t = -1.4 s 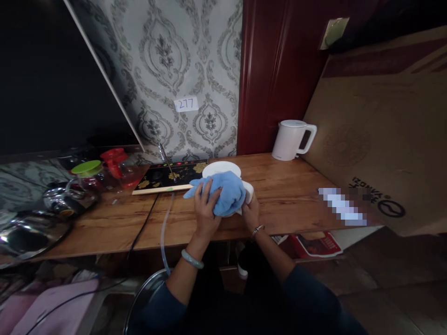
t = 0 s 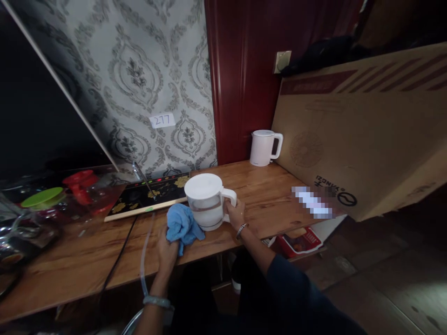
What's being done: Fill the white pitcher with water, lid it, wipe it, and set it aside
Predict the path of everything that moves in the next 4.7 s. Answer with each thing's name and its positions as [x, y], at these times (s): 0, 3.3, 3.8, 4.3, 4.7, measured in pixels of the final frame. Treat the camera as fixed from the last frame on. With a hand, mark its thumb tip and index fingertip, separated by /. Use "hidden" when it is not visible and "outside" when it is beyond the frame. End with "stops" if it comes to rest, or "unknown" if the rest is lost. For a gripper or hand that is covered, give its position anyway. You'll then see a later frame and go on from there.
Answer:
white and clear lidded pitcher: [206, 202] [274, 159] [276, 158] [273, 166] [273, 166]
right hand: [226, 199]/[227, 206] [287, 184]/[288, 180] [280, 182]/[282, 178] [267, 178]/[268, 177] [218, 214]/[218, 203]

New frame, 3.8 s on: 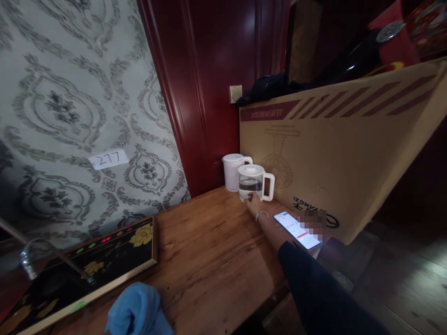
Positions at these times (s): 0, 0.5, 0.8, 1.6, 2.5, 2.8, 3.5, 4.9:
white and clear lidded pitcher: [251, 183] [250, 194] stops
blue cloth: hidden [134, 331] outside outside outside outside [201, 250] [176, 297]
right hand: [262, 216]/[263, 210] [247, 213]/[248, 211] [192, 289]/[192, 264] outside/[163, 298] [153, 334]/[163, 300] [152, 334]/[162, 301] [205, 247]/[212, 231] outside

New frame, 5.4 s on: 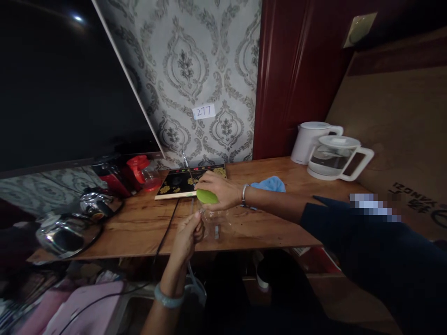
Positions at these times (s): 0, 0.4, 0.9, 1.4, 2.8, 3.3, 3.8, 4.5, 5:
clear glass jug: [215, 219] [215, 221] [215, 218] [217, 221] [217, 214] [216, 214] [216, 211] stops
green round lid: [208, 195] [206, 194] [210, 195] [206, 194] [243, 208] [240, 209] [243, 208] stops
left hand: [199, 212]/[195, 230] [200, 212]/[196, 229] [200, 211]/[195, 229] [199, 211]/[194, 228] [203, 211]/[198, 228] [203, 211]/[198, 229] [206, 207]/[202, 224] stops
right hand: [202, 207]/[195, 192] [196, 201]/[202, 184] [205, 207]/[196, 191] [197, 201]/[197, 184] [250, 196]/[246, 194] [237, 219]/[238, 196] [233, 217]/[237, 195] stops

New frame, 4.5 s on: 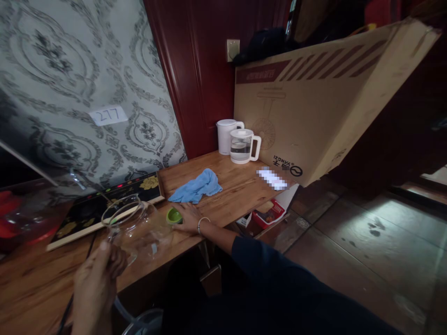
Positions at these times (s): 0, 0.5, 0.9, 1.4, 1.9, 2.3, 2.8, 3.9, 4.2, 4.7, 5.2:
clear glass jug: [140, 234] [137, 235] [137, 237] [124, 235] [123, 233] [123, 233] [123, 233] [120, 236] [116, 236] [122, 231] [124, 227]
green round lid: [174, 217] [173, 217] [176, 222] [176, 222] [178, 242] [149, 306] [30, 322] [42, 311] [43, 310] [41, 310] [40, 311]
left hand: [111, 239]/[112, 263] [111, 240]/[112, 265] [103, 249]/[106, 273] [94, 245]/[101, 265] [103, 279]/[96, 282] [137, 299]/[139, 287] outside/[12, 327] [15, 316]/[19, 312] [14, 317]/[20, 312] [13, 319]/[20, 314] [11, 320]/[21, 314]
right hand: [170, 230]/[170, 206] [170, 231]/[171, 207] [174, 232]/[172, 211] [175, 231]/[172, 211] [175, 252]/[173, 228] [153, 329]/[134, 290] [193, 201]/[192, 190] [109, 272]/[103, 262] [95, 267]/[99, 264] [126, 228]/[142, 230] [135, 212]/[144, 219]

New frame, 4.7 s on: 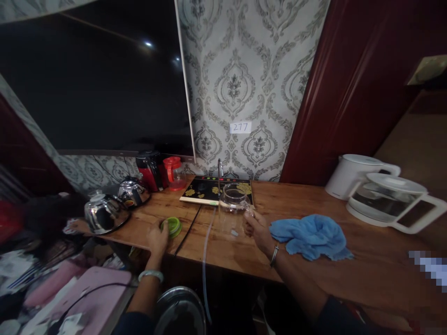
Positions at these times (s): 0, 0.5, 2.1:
left hand: [165, 222]/[165, 221] [165, 222]/[165, 221] [202, 183]/[205, 180]
right hand: [244, 213]/[249, 222] [249, 203]/[249, 213] [251, 217]/[248, 223]

